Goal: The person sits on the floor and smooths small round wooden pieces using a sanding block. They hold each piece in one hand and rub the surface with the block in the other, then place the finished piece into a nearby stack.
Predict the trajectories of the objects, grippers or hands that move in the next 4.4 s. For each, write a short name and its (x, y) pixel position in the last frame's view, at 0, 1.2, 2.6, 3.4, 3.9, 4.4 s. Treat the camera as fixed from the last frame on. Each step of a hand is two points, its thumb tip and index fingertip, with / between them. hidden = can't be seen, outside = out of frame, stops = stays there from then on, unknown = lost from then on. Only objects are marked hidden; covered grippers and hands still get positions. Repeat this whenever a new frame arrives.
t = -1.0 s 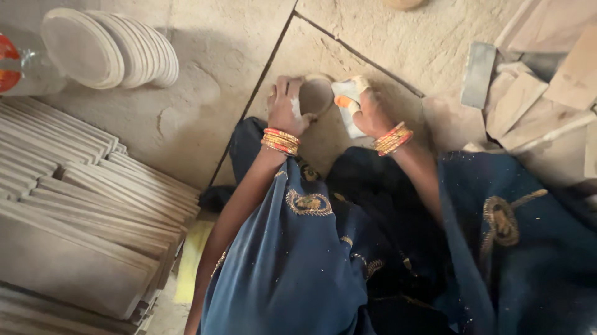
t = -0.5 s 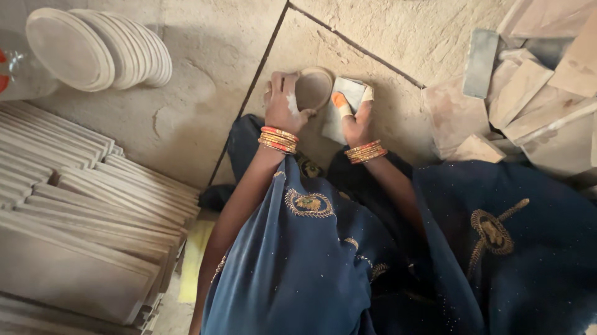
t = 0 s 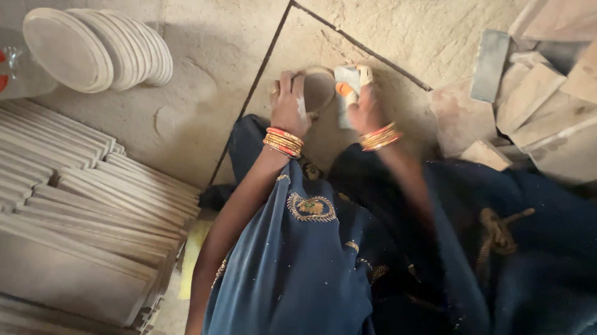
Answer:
grey sanding block: (348, 95) (375, 83) (362, 85) (365, 74) (373, 74) (372, 83)
round wooden piece: (314, 89) (281, 52) (66, 42) stops
round wooden piece: hidden outside outside (309, 45) (315, 47) (351, 70)
left hand: (315, 116)/(303, 73) (305, 72)/(260, 31) (354, 15)/outside (330, 54)/(298, 10) (328, 64)/(311, 32) (387, 65)/(386, 43)
right hand: (353, 94)/(363, 67) (363, 72)/(373, 59) (352, 72)/(371, 52) (355, 59)/(367, 47) (360, 57)/(372, 44) (361, 57)/(380, 45)

